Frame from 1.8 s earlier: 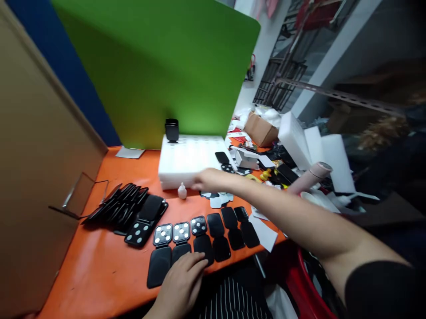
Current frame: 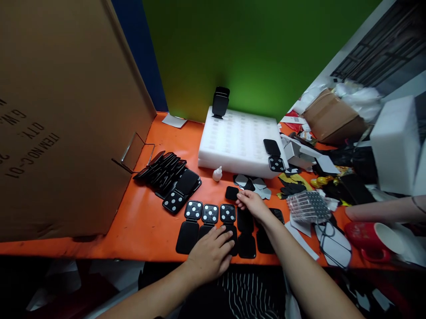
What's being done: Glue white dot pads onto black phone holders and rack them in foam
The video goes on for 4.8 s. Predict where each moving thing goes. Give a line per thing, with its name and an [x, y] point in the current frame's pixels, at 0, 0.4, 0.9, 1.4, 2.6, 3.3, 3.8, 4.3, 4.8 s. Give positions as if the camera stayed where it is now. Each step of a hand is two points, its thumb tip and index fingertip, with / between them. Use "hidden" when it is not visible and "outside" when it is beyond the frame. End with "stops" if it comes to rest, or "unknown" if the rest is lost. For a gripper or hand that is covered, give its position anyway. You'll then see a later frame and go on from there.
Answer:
right hand: [240, 195]/[239, 198] [247, 213]/[240, 210] [287, 294]/[286, 301] [289, 292]/[287, 291] [300, 298]/[294, 297] [240, 211]/[239, 213] [237, 211]/[233, 211] [230, 196]/[230, 187] [236, 193]/[239, 195]

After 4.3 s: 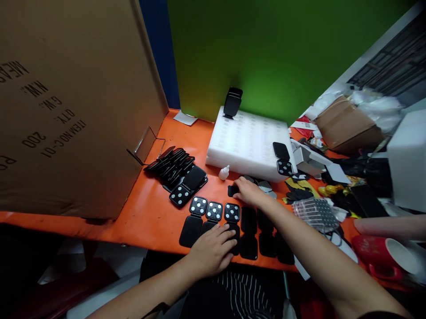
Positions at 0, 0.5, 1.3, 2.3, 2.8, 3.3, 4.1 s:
black folding phone holder: [232, 226] [232, 226] [232, 226] [232, 226] [239, 231] [243, 215] [230, 107]
black square pad: [232, 191] [240, 192] [232, 212] [234, 213] hidden hidden hidden
left hand: [232, 257]/[239, 243] [232, 256]/[239, 243] [233, 256]/[238, 243] [233, 255]/[240, 244] [222, 233]/[229, 217] [224, 208]/[223, 206] [235, 101]/[240, 98]
right hand: [235, 195]/[235, 187] [241, 193]/[244, 195] [236, 210]/[239, 216] [233, 215]/[236, 206] [262, 232]/[256, 229] [260, 221]/[259, 214] unknown

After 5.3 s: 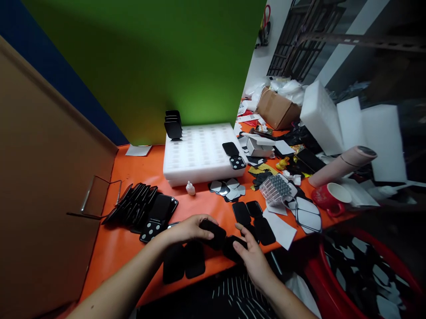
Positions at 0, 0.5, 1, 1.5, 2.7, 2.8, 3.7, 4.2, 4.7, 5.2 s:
black folding phone holder: [223, 241] [223, 233] [165, 176] [171, 132] stops
black folding phone holder: [245, 222] [245, 222] [238, 231] [236, 226] [147, 142] [157, 137] [171, 135] stops
black folding phone holder: [260, 222] [260, 222] [260, 222] [260, 222] [256, 221] [252, 226] [226, 203] [155, 173] [157, 142] [173, 143]
left hand: [214, 238]/[217, 226] [206, 247]/[218, 245] [155, 181]/[157, 174] [171, 128]/[174, 126] [139, 140]/[140, 135] [148, 133]/[149, 129] [171, 150]/[173, 144] [148, 182]/[150, 179] [150, 141]/[153, 139] [172, 144]/[173, 142]
right hand: [236, 242]/[234, 227] [250, 233]/[249, 224] [242, 240]/[245, 234] [241, 229]/[237, 229] [253, 226]/[258, 216] [252, 227]/[253, 220] [230, 202]/[226, 200] [186, 146]/[185, 145] [171, 139]/[172, 139] [218, 162]/[215, 162]

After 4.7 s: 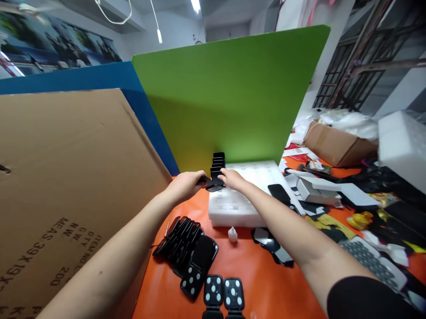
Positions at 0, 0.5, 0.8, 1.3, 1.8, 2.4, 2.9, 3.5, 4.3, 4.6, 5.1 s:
black folding phone holder: [213, 306] [213, 306] [213, 306] [214, 309] [237, 299] [240, 310] stops
black folding phone holder: [234, 308] [234, 308] [234, 308] outside [264, 315] [263, 311] stops
black folding phone holder: [210, 183] [220, 182] stops
black folding phone holder: [282, 198] [282, 198] [282, 198] [282, 198] [291, 195] [297, 258] outside outside outside outside outside
left hand: [206, 184]/[207, 182] [221, 184]/[222, 182] [222, 187]/[224, 178] outside outside [256, 316]/[252, 284] outside outside outside outside outside
right hand: [219, 178]/[220, 178] [271, 213]/[265, 210] [277, 294]/[271, 292] [268, 306]/[261, 295] [294, 213]/[289, 195] [318, 279]/[304, 251] outside outside outside outside outside

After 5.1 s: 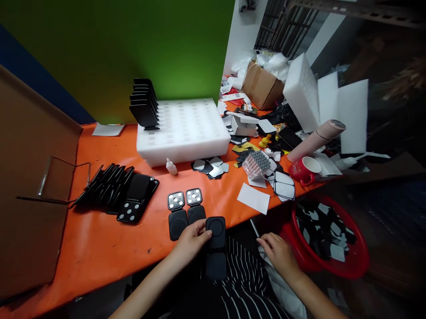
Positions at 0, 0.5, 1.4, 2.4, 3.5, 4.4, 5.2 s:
black folding phone holder: [216, 248] [222, 241] [220, 211] [212, 204] [212, 209] stops
black folding phone holder: [135, 198] [135, 198] [135, 198] [135, 198] [134, 215] [112, 220] [232, 204]
black folding phone holder: hidden hidden hidden hidden hidden [129, 222] [151, 209]
left hand: [216, 232]/[220, 224] [215, 226]/[217, 217] [199, 238]/[208, 227] [210, 238]/[214, 221] [141, 226]/[108, 216] [110, 230]/[80, 229] [139, 218]/[134, 213]
right hand: [260, 239]/[261, 244] [225, 225]/[229, 235] [233, 213]/[221, 212] [216, 202]/[207, 198] [144, 217]/[123, 217] [120, 221]/[108, 214] [233, 196]/[232, 192]

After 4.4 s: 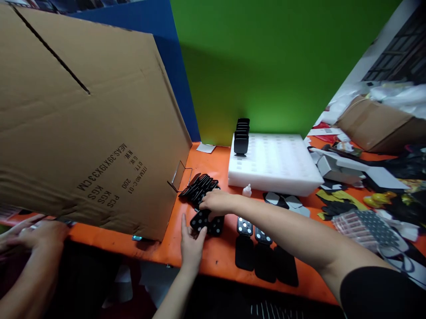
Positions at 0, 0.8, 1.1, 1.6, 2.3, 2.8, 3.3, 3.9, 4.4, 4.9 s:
black folding phone holder: [203, 216] [314, 263] [307, 260] [303, 251] stops
black folding phone holder: [214, 225] [233, 223] [255, 228] [287, 242] [301, 252] [346, 267] [337, 249] [337, 249] [337, 249] hidden
small white glue bottle: [247, 191] [247, 191] [247, 191] [247, 191] [247, 191] [247, 191] [247, 191] [280, 202] [323, 231] [321, 233]
white paper sheet: [360, 276] [360, 276] [360, 276] [350, 267] [417, 273] [413, 279] stops
left hand: [203, 225]/[186, 213] [223, 226]/[220, 220] [244, 229]/[240, 223] [277, 247]/[272, 233] [299, 263]/[292, 246] [330, 298]/[340, 277] outside/[338, 290] [331, 316]/[335, 287] [333, 316]/[341, 286] unknown
right hand: [210, 221]/[203, 211] [317, 253]/[313, 245] [314, 253]/[314, 243] [349, 277]/[369, 262] outside [344, 256]/[338, 246] [304, 217]/[294, 213] [280, 194]/[279, 192] [320, 223]/[313, 225] [319, 226]/[312, 228]

